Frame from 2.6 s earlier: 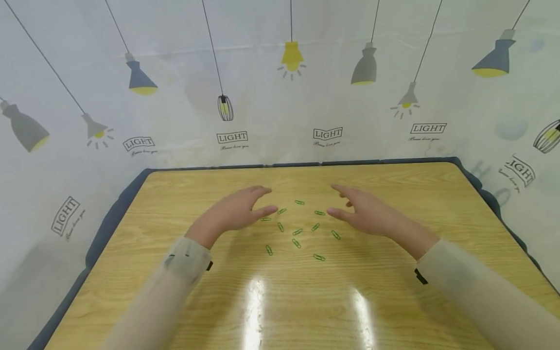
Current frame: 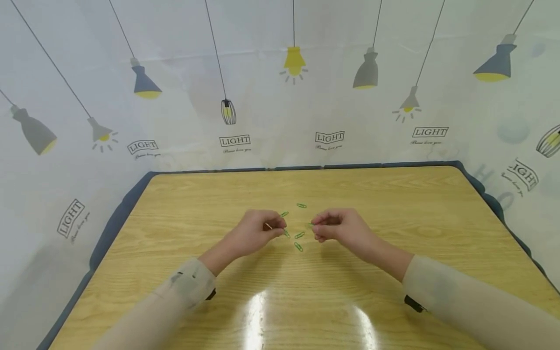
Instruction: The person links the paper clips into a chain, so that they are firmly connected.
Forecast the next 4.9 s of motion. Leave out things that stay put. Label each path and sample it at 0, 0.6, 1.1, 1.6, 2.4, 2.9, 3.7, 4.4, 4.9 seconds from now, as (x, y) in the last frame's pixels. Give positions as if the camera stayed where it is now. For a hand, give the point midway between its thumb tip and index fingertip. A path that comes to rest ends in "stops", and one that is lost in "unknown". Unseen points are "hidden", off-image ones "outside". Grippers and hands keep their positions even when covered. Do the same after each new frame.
green paper clip: (286, 233) (296, 225) (294, 225) (295, 227) (297, 236) (299, 237) (298, 239) (297, 236) (297, 234)
green paper clip: (338, 238) (338, 238) (338, 238) (338, 238) (338, 238) (338, 238) (337, 238) (331, 211) (320, 208)
left hand: (286, 228) (293, 221) (291, 222) (294, 226) (300, 229) (300, 230) (299, 230) (298, 226) (299, 223)
right hand: (312, 224) (304, 220) (302, 223) (308, 224) (306, 227) (325, 215) (335, 236) (327, 210) (316, 208)

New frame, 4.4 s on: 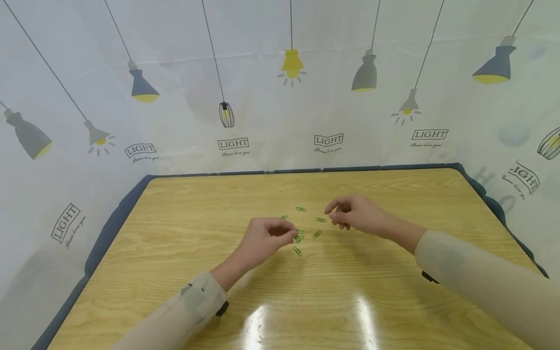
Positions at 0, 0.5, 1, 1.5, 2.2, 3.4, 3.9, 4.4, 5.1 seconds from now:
green paper clip: (330, 214) (318, 211) (312, 219) (305, 222) (305, 226) (303, 221) stops
left hand: (297, 229) (298, 227) (298, 227) (298, 226) (299, 226) (304, 221) stops
right hand: (326, 214) (315, 211) (308, 217) (307, 218) (307, 221) (305, 219) (306, 214) (318, 199) (318, 212)

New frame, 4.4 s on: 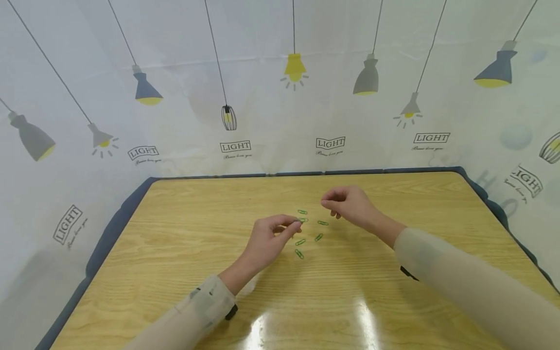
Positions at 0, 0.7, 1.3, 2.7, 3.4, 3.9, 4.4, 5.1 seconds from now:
green paper clip: (323, 223) (323, 223) (322, 224) (332, 194) (307, 202) (303, 212) (307, 216) (312, 218)
right hand: (320, 201) (320, 214) (322, 220) (325, 194) (307, 199) (306, 208) (310, 213) (316, 214)

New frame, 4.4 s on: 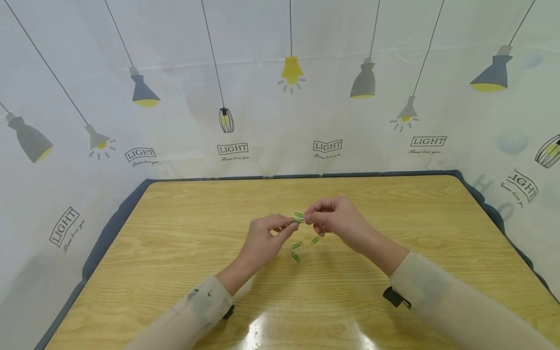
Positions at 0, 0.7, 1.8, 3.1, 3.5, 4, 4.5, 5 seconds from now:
green paper clip: (302, 219) (307, 220) (301, 223) (299, 226) stops
green paper clip: (315, 240) (315, 240) (315, 240) (315, 240) (315, 240) (314, 242) (313, 242) (305, 205)
right hand: (306, 215) (312, 216) (301, 221) (308, 228) (312, 235) (313, 238) (312, 238) (302, 202)

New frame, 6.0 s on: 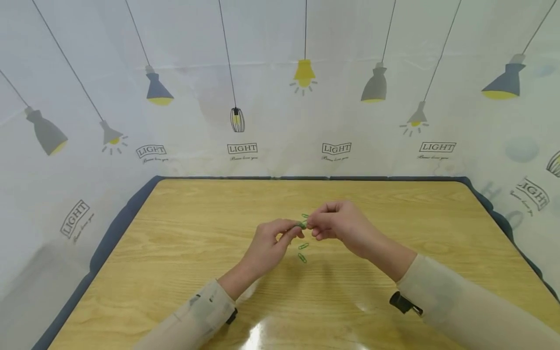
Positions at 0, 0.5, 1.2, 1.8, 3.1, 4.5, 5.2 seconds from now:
green paper clip: (305, 224) (307, 218) (305, 221) (298, 217) (298, 217) (284, 209) (286, 212)
green paper clip: (305, 216) (305, 216) (305, 216) (305, 216) (305, 216) (312, 199) (294, 199)
left hand: (303, 226) (301, 220) (303, 221) (296, 218) (296, 217) (282, 210) (283, 212)
right hand: (308, 218) (313, 215) (311, 221) (309, 193) (308, 214) (312, 200) (298, 203)

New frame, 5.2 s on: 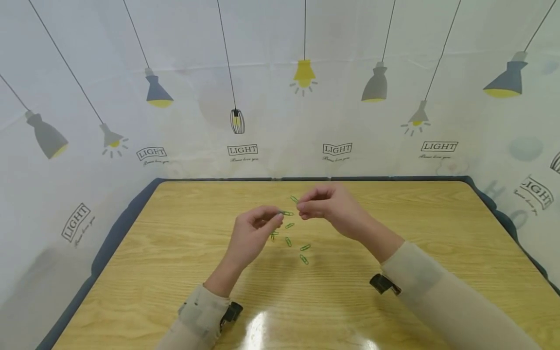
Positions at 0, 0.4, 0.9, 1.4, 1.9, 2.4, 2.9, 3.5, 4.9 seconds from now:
green paper clip: (287, 213) (292, 212) (294, 212) (296, 216) (298, 219) (295, 215) hidden hidden hidden
green paper clip: (295, 200) (299, 203) (300, 211) (302, 214) stops
left hand: (284, 213) (289, 212) (294, 212) (294, 214) (296, 216) (293, 215) (300, 221) (297, 219) (297, 217)
right hand: (299, 204) (302, 203) (303, 209) (306, 213) (306, 213) (310, 213) (307, 217) (307, 216) (305, 249)

